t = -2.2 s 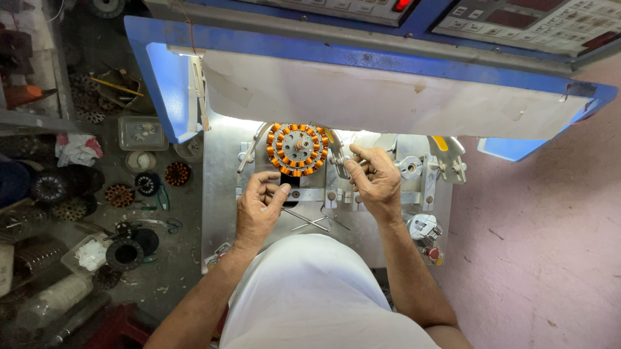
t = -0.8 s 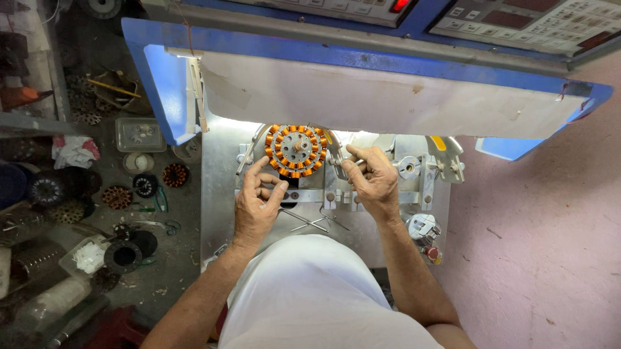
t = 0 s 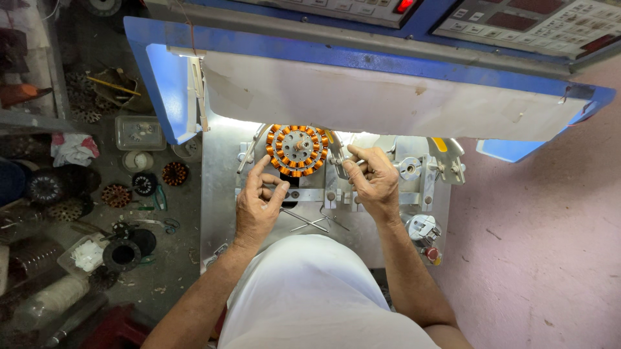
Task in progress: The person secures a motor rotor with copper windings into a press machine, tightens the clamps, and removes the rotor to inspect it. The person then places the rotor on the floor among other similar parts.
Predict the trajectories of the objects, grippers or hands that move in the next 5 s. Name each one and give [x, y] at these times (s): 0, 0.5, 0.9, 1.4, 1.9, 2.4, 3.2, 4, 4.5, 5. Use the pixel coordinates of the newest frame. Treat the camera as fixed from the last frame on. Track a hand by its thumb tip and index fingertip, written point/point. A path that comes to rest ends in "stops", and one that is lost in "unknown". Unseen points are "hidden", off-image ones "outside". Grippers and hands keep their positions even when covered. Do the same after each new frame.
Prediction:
left hand: [286, 186]/[268, 158] [286, 186]/[268, 160] [286, 185]/[268, 157] [286, 185]/[269, 159] [285, 184]/[268, 157] [286, 185]/[269, 159] [292, 180]/[273, 144] [291, 178]/[281, 142] stops
right hand: [346, 164]/[348, 149] [347, 163]/[348, 149] [346, 163]/[348, 149] [347, 162]/[349, 148] [346, 163]/[348, 149] [348, 163]/[348, 149] [317, 170]/[320, 144] [308, 171]/[313, 140] stops

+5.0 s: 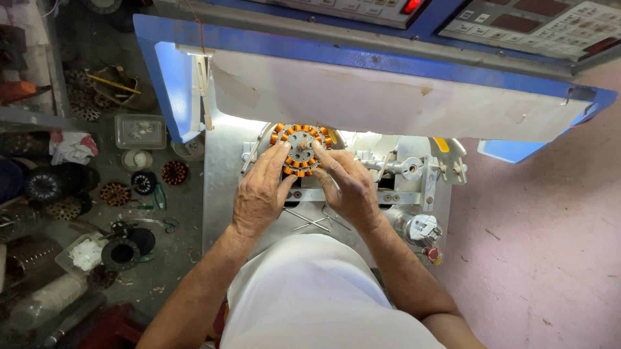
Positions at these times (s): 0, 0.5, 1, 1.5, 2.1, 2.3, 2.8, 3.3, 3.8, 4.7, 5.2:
left hand: [295, 179]/[286, 145] [296, 179]/[287, 145] [295, 178]/[286, 144] [296, 179]/[287, 144] [296, 179]/[286, 145] [296, 179]/[287, 145] [296, 179]/[286, 145] [297, 181]/[291, 148] [300, 194]/[296, 165] [274, 114]/[261, 98] [285, 91]/[287, 87]
right hand: [315, 173]/[315, 143] [314, 174]/[316, 143] [315, 173]/[318, 143] [313, 174]/[317, 142] [315, 175]/[316, 142] [314, 175]/[317, 142] [313, 175]/[317, 143] [331, 190]/[331, 182] [335, 211]/[337, 207] [319, 194]/[324, 190] [327, 139]/[330, 127]

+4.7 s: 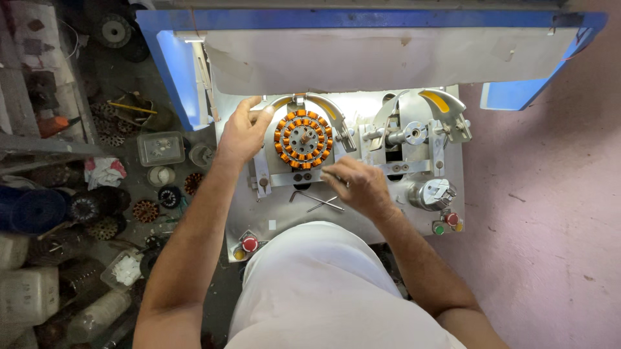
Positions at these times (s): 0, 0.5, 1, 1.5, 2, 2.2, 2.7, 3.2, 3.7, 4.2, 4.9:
left hand: [269, 109]/[257, 98] [277, 88]/[280, 86] [283, 83]/[281, 81] [289, 79]/[286, 75] [287, 84]/[285, 78] [282, 103]/[282, 89] [284, 120]/[288, 114] [303, 128]/[308, 127] [328, 166]/[325, 164] [309, 167]/[312, 173] [303, 163]/[305, 168]
right hand: [322, 177]/[326, 173] [319, 121]/[320, 111] [317, 114]/[317, 106] [320, 115]/[320, 106] [318, 117]/[314, 103] [317, 116]/[314, 102] [335, 79]/[334, 71] [308, 111]/[308, 104] [341, 157]/[339, 149] [347, 154]/[340, 149] [355, 136]/[340, 140]

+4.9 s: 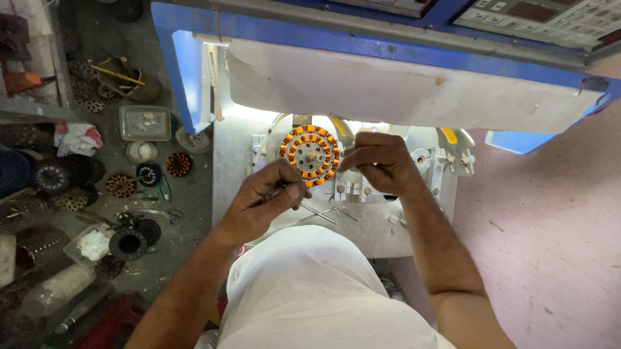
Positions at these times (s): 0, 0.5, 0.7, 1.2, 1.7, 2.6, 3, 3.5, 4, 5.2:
large dark hex key: [318, 213] [318, 213] [318, 213] [318, 213] [318, 213] [318, 213] [318, 213] [318, 213] [318, 213] [315, 229]
left hand: [298, 190]/[300, 195] [342, 241]/[342, 234] [339, 240]/[341, 235] [341, 275]/[342, 266] [282, 227]/[283, 221] [273, 222]/[276, 213] [270, 220]/[273, 211] [264, 218]/[267, 210] [261, 215]/[265, 206] [298, 230]/[306, 219]
right hand: [356, 159]/[339, 164] [321, 115]/[320, 107] [330, 112]/[330, 107] [331, 156]/[323, 160] [305, 177]/[312, 179] [315, 161]/[319, 164] [330, 143]/[335, 145] [330, 165]/[340, 174] [319, 159]/[332, 167] [334, 228]/[339, 224]

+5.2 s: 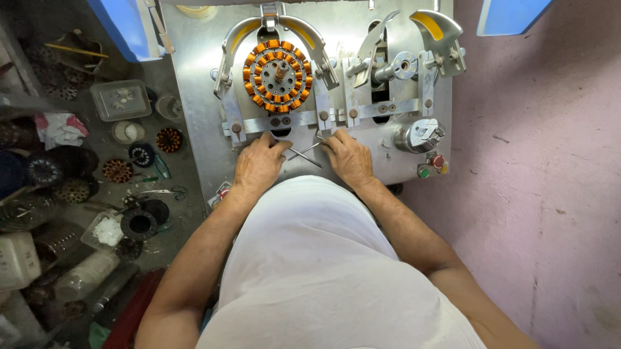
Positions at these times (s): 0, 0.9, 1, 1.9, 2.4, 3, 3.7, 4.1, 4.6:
motor rotor with copper windings: [278, 76] [273, 68] [273, 66] [274, 65] [274, 65] [271, 66] [274, 64] [271, 53] [265, 49]
thin silver hex key: [305, 150] [309, 107] [306, 103] [304, 96] [304, 96] [302, 97] [301, 112] [300, 128] [297, 131]
large dark hex key: [302, 155] [280, 151] stops
left hand: [283, 157]/[289, 144] [274, 92]/[260, 75] [273, 88]/[263, 75] [274, 87]/[270, 79] [272, 87]/[269, 78] [275, 86]/[272, 76] [273, 88]/[270, 76] [238, 71]/[247, 58] [249, 63]/[247, 50]
right hand: [321, 150]/[325, 145] [317, 124]/[314, 114] [311, 113]/[309, 108] [305, 103]/[302, 93] [305, 102]/[302, 93] [299, 107]/[300, 104] [311, 132]/[322, 129] [318, 148]/[322, 135] [265, 39]/[274, 32]

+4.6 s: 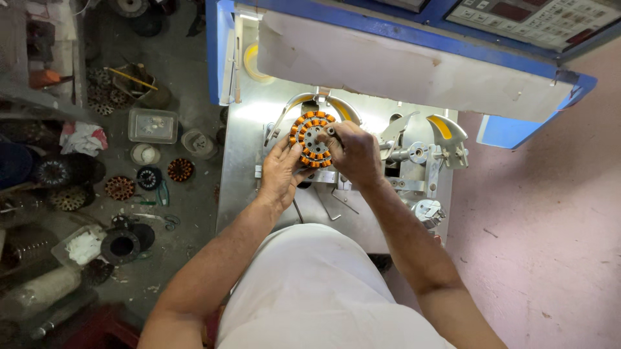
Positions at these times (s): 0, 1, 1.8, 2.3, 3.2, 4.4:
motor rotor with copper windings: [316, 140] [208, 268] outside outside outside outside
left hand: [297, 145]/[295, 132] [187, 305]/[169, 237] outside/[109, 348] outside outside outside
right hand: [319, 133]/[327, 129] [262, 220]/[245, 224] [197, 302]/[190, 295] [170, 326]/[160, 306] outside/[135, 327] outside/[135, 345]

